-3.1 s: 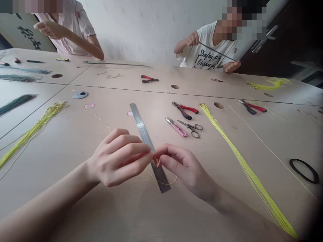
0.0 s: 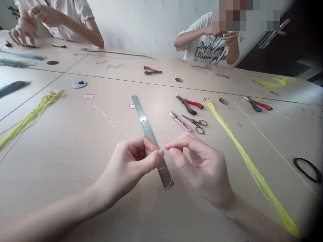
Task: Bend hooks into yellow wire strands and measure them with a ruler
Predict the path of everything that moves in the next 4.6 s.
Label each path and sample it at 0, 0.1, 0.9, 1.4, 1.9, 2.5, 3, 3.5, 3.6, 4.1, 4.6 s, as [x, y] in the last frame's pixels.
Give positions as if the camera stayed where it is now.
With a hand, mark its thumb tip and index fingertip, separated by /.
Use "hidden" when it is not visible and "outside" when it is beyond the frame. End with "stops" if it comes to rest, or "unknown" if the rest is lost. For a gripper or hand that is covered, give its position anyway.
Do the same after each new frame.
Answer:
steel ruler: [149, 134] [149, 134] [149, 134] [148, 135] [160, 171] [158, 163] [159, 165] [160, 178] [156, 186] [155, 187] hidden
yellow strand with metal hook: [163, 150] [163, 150] [160, 146] [101, 106] [101, 106] [108, 102] [108, 102] [109, 102] [110, 102] [110, 101] [128, 121]
left hand: [166, 152]/[156, 163] [166, 152]/[155, 164] [164, 149]/[160, 162] [98, 89]/[99, 92] [96, 95]/[99, 99] [106, 100]/[109, 105] [105, 100]/[109, 105] [110, 102]/[110, 107] [110, 102]/[110, 107] [110, 103]/[110, 108] [127, 114]/[127, 124]
right hand: [171, 150]/[167, 153] [169, 151]/[166, 153] [165, 144]/[164, 151] [153, 161]/[146, 149] [166, 159]/[157, 158] [195, 152]/[196, 142] [157, 151]/[163, 132] outside outside outside unknown

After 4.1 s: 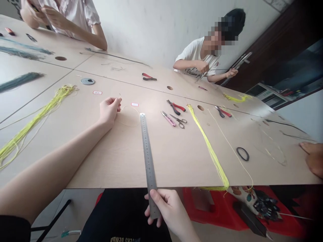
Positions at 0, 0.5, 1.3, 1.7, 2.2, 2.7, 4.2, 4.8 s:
steel ruler: [149, 163] [227, 158] [191, 119] [194, 118] [189, 115] [194, 116] [159, 108] [161, 115]
yellow strand with metal hook: [121, 99] [134, 114] [143, 117] [144, 120] [147, 122] [144, 121] [149, 134] [151, 135]
left hand: [121, 100]/[120, 104] [134, 109]/[134, 115] [145, 117]/[146, 122] [145, 121]/[145, 126] [148, 127]/[147, 131] [145, 120]/[144, 126] [152, 136]/[150, 142] [151, 135]/[149, 142]
right hand: [150, 189]/[144, 203] [179, 155]/[180, 155] [157, 119]/[160, 116] [160, 119]/[161, 116] [162, 119]/[163, 118] [155, 124]/[159, 122] [153, 131]/[150, 131] [152, 130]/[152, 135]

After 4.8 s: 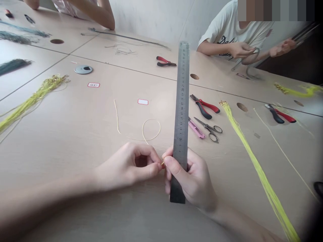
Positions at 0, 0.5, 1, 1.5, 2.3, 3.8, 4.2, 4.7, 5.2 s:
steel ruler: [181, 121] [244, 159] [223, 161] [213, 156] [210, 157] stops
yellow strand with metal hook: [163, 163] [157, 149] [156, 149] stops
left hand: [164, 165]/[158, 176] [157, 151]/[151, 163] [156, 149]/[156, 160] [157, 150]/[155, 164] [157, 150]/[154, 166] [158, 151]/[156, 164] [158, 151]/[155, 166] [157, 150]/[157, 164] [157, 150]/[156, 163]
right hand: [165, 155]/[164, 163] [224, 167]/[214, 149] [181, 162]/[182, 152] [181, 157]/[180, 151] [183, 159]/[181, 151] stops

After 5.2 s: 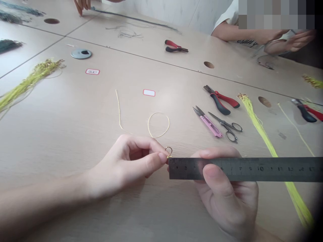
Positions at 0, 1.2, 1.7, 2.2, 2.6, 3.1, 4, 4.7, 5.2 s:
steel ruler: [247, 169] [246, 169] [245, 168] [245, 168] [246, 167] [246, 167] [250, 169] [178, 151] [174, 145]
yellow strand with metal hook: [168, 155] [168, 155] [168, 155] [167, 156] [167, 155] [167, 155] [168, 156] [161, 143] [174, 166]
left hand: [169, 154]/[170, 173] [170, 156]/[169, 175] [170, 155]/[169, 173] [169, 155]/[168, 174] [169, 154]/[169, 173] [169, 156]/[168, 175] [168, 157]/[169, 172] [161, 143]/[160, 159] [173, 164]/[165, 182]
right hand: [207, 166]/[201, 156] [208, 166]/[201, 155] [208, 165]/[200, 155] [208, 165]/[200, 156] [207, 167]/[200, 155] [207, 166]/[200, 155] [215, 167]/[203, 163] [163, 174]/[184, 198] [184, 176]/[178, 170]

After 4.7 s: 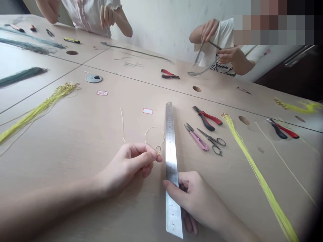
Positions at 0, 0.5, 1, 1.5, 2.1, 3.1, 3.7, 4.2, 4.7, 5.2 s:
steel ruler: [172, 161] [167, 155] stops
yellow strand with metal hook: [157, 153] [168, 172] [169, 175] [168, 173] [168, 173] [169, 175] [170, 175] [169, 177] [170, 177] [169, 171]
left hand: [158, 153]/[157, 166] [167, 170]/[161, 185] [167, 178]/[160, 191] [165, 176]/[159, 188] [166, 177]/[159, 189] [165, 179]/[160, 191] [166, 178]/[160, 191] [165, 180]/[160, 192] [166, 181]/[160, 193] [168, 170]/[164, 186]
right hand: [159, 181]/[177, 203] [175, 179]/[170, 175] [174, 178]/[172, 187] [177, 176]/[174, 182] [175, 176]/[173, 185] [173, 180]/[171, 185] [172, 180]/[172, 185] [172, 180]/[172, 187] [170, 180]/[172, 186] [175, 174]/[170, 176]

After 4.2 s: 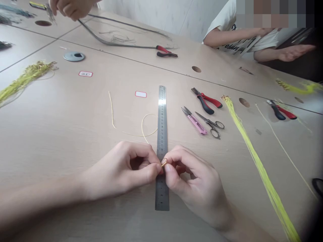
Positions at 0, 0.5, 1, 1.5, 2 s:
left hand: [159, 167]/[153, 179] [159, 168]/[152, 180] [161, 157]/[156, 174] [164, 160]/[155, 176] [160, 159]/[156, 173]
right hand: [166, 167]/[166, 173] [164, 167]/[165, 172] [169, 160]/[164, 162] [163, 163]/[162, 166] [173, 154]/[171, 164]

